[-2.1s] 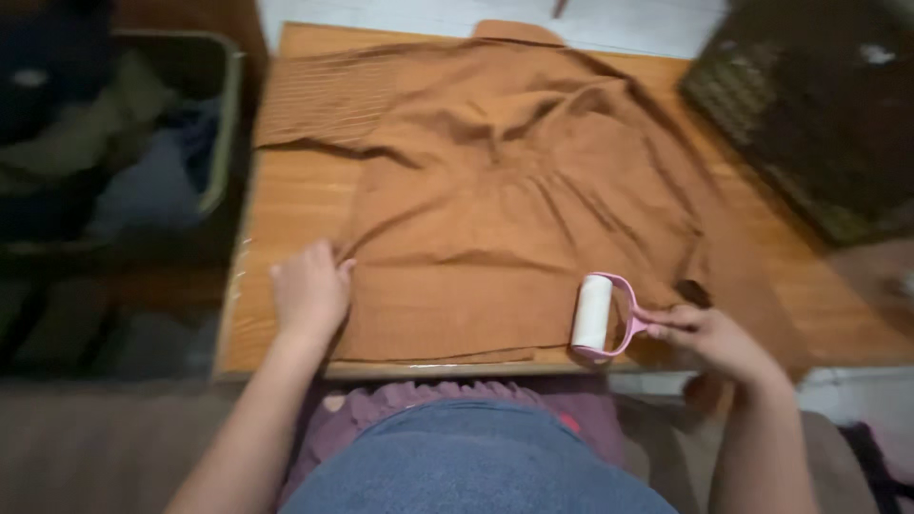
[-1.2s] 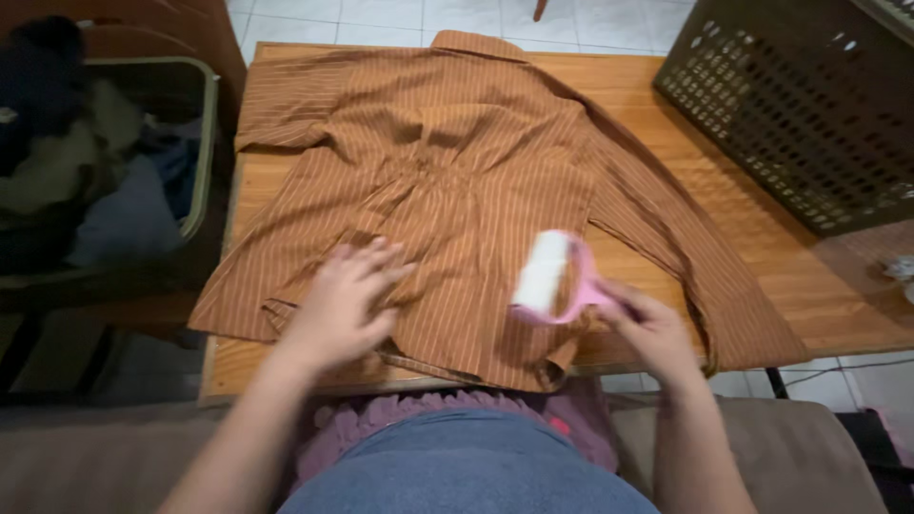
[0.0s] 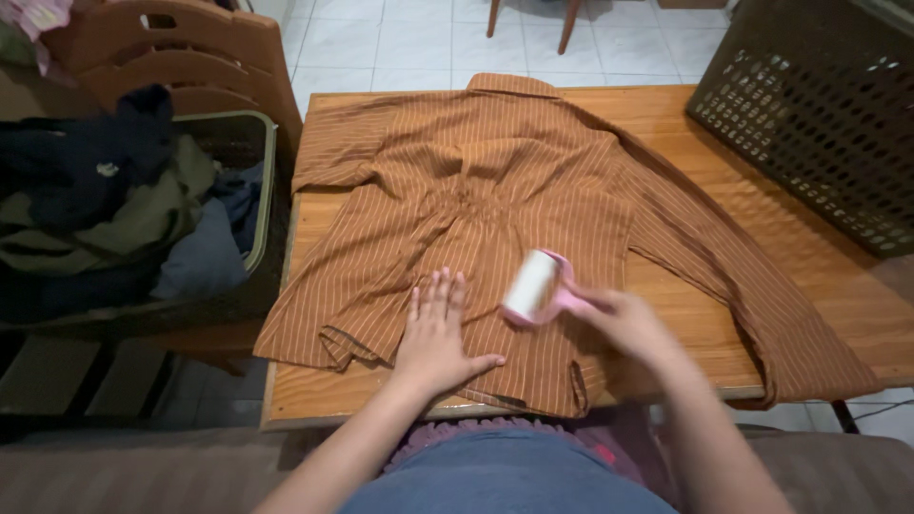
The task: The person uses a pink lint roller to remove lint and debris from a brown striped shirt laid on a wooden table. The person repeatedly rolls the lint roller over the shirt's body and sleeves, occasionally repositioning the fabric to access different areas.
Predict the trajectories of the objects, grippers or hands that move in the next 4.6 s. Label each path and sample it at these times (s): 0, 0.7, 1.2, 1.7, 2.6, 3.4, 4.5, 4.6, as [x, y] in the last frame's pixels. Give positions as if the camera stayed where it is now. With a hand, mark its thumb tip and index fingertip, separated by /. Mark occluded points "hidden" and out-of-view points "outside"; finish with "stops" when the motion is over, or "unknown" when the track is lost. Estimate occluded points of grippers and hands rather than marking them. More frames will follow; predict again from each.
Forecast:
pink lint roller: [551, 293] [602, 278] [531, 242] [522, 218] [723, 208] hidden [735, 211] [735, 211]
brown striped shirt: [486, 243] [471, 284] [472, 281] [476, 291] [498, 319] [474, 228] [470, 255] [471, 264]
left hand: [506, 359]/[458, 273] [500, 355]/[502, 339] [490, 306]/[453, 247] [493, 299]/[460, 242] [430, 211]/[417, 176] [234, 52]/[229, 27] [325, 366]/[318, 347] [311, 375]/[297, 338]
right hand: [576, 308]/[571, 299] [639, 306]/[627, 275] [540, 263]/[535, 245] [532, 244]/[528, 231] [706, 237]/[738, 200] [701, 122]/[704, 76] [662, 365]/[658, 345] [676, 366]/[676, 346]

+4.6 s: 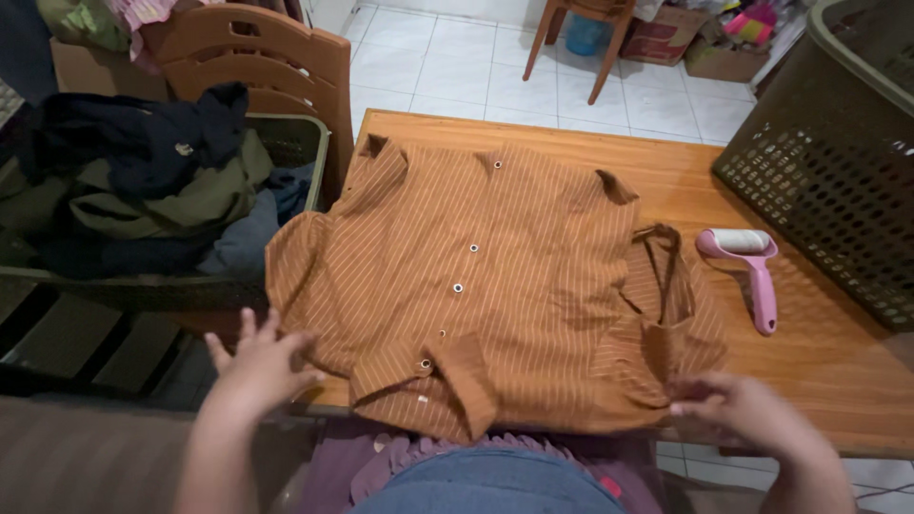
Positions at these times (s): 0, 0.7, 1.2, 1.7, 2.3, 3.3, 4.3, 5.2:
pink lint roller: [750, 263] [750, 263] [750, 263] [750, 263] [750, 263] [735, 246] [606, 250] [605, 247]
brown striped shirt: [486, 278] [489, 305] [500, 310] [512, 274] [501, 280] [491, 282] [505, 286] [501, 276]
left hand: [320, 369]/[310, 332] [454, 391]/[452, 365] [426, 197]/[408, 201] [313, 151]/[320, 128] [462, 320]/[454, 270] [472, 390]/[474, 373] [522, 255]/[515, 241] [498, 238]/[500, 223]
right hand: [679, 399]/[681, 380] [612, 354]/[617, 341] [607, 270]/[631, 277] [752, 214]/[759, 178] [553, 381]/[567, 316] [714, 272]/[765, 257] [615, 282]/[617, 283] [612, 284]/[617, 282]

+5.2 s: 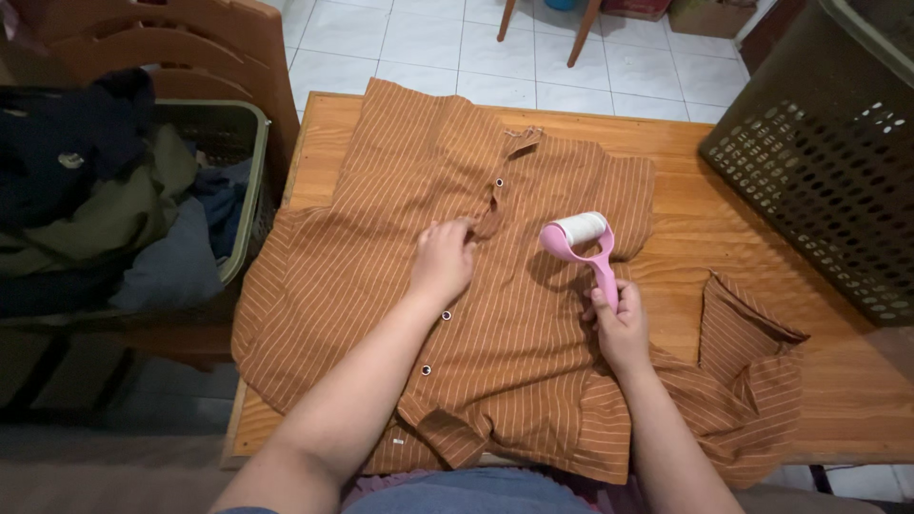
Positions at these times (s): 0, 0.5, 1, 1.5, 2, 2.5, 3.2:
pink lint roller: [590, 250] [604, 249] [630, 246] [573, 347] [486, 213] [622, 325] [652, 304]
brown striped shirt: [478, 286] [481, 292] [484, 288] [467, 290] [469, 298] [476, 317] [479, 288]
left hand: [474, 245]/[476, 227] [495, 258]/[475, 215] [498, 259]/[471, 212] [468, 400]/[472, 340] [466, 407]/[470, 350] [471, 415]/[473, 351] [488, 209]/[488, 178]
right hand: [597, 292]/[602, 288] [607, 285]/[610, 284] [617, 278]/[623, 286] [593, 392]/[593, 348] [490, 232]/[496, 209] [638, 370]/[644, 329] [651, 350]/[674, 320]

